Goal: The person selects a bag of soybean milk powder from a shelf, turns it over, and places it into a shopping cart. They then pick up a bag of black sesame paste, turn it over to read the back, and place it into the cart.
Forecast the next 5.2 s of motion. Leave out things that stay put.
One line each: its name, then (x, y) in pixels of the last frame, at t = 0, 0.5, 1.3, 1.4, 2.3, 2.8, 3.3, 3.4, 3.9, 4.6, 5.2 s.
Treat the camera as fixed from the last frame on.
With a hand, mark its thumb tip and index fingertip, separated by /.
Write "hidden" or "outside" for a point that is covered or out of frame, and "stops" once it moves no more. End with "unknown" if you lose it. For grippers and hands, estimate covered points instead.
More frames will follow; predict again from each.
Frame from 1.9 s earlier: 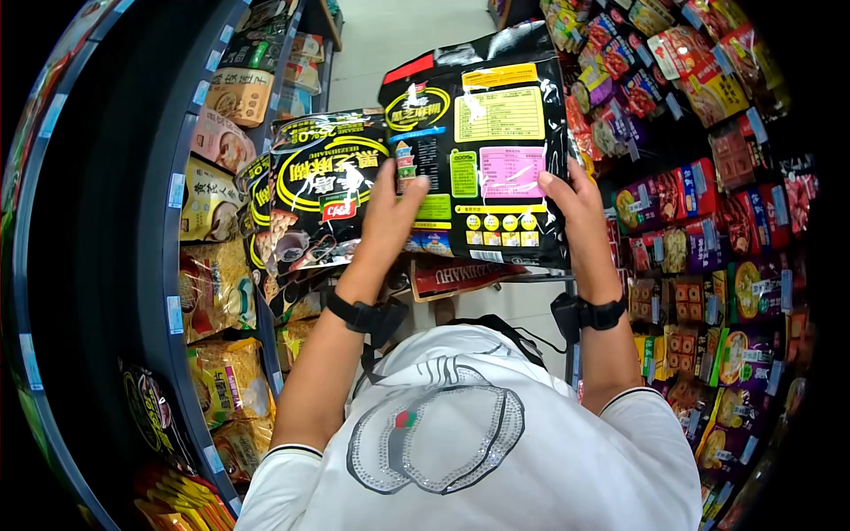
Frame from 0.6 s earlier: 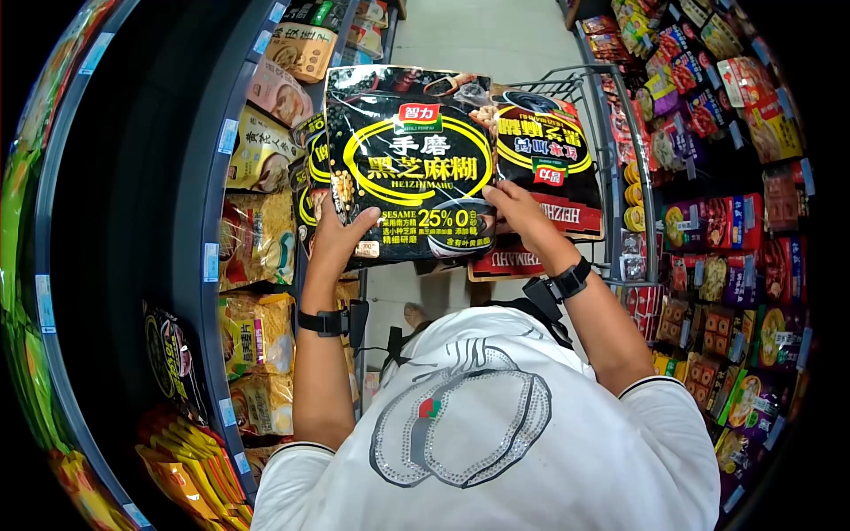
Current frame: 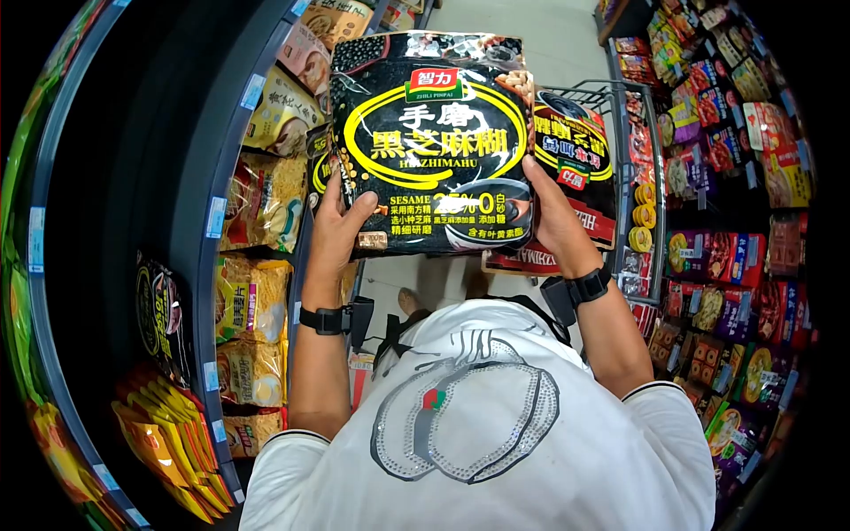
black bag of black sesame paste: (432, 143) (366, 167) (303, 186) (301, 188) (247, 228) (214, 258) (178, 260) (172, 259) (177, 257) (146, 303) (165, 272)
left hand: (375, 190)/(361, 162) (315, 229)/(310, 205) (254, 250)/(261, 220) (253, 253)/(258, 222) (227, 299)/(223, 259) (200, 318)/(194, 286) (162, 336)/(168, 321) (163, 337)/(169, 324) (172, 340)/(181, 337) (168, 364)/(170, 361) (164, 363)/(169, 363)
right hand: (528, 156)/(501, 152) (474, 148)/(443, 152) (412, 158)/(391, 161) (410, 158)/(389, 160) (329, 189)/(319, 188) (274, 220)/(266, 220) (232, 219)/(233, 216) (225, 215)/(227, 213) (232, 212)/(234, 211) unknown

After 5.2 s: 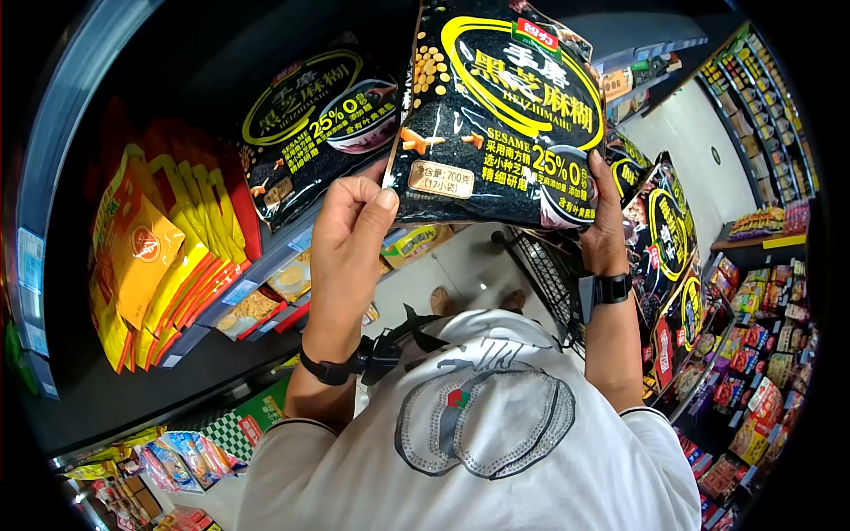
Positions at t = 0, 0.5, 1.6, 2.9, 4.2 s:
black bag of black sesame paste: (505, 114) (503, 126) (520, 113) (394, 138) (433, 156)
left hand: (389, 194)/(386, 198) (418, 168)/(395, 143) (498, 173)/(539, 193) (425, 182)/(496, 195) (325, 182)/(308, 152)
right hand: (592, 154)/(568, 143) (601, 160)/(584, 142) (496, 300)/(511, 190) outside (565, 109)/(519, 152)

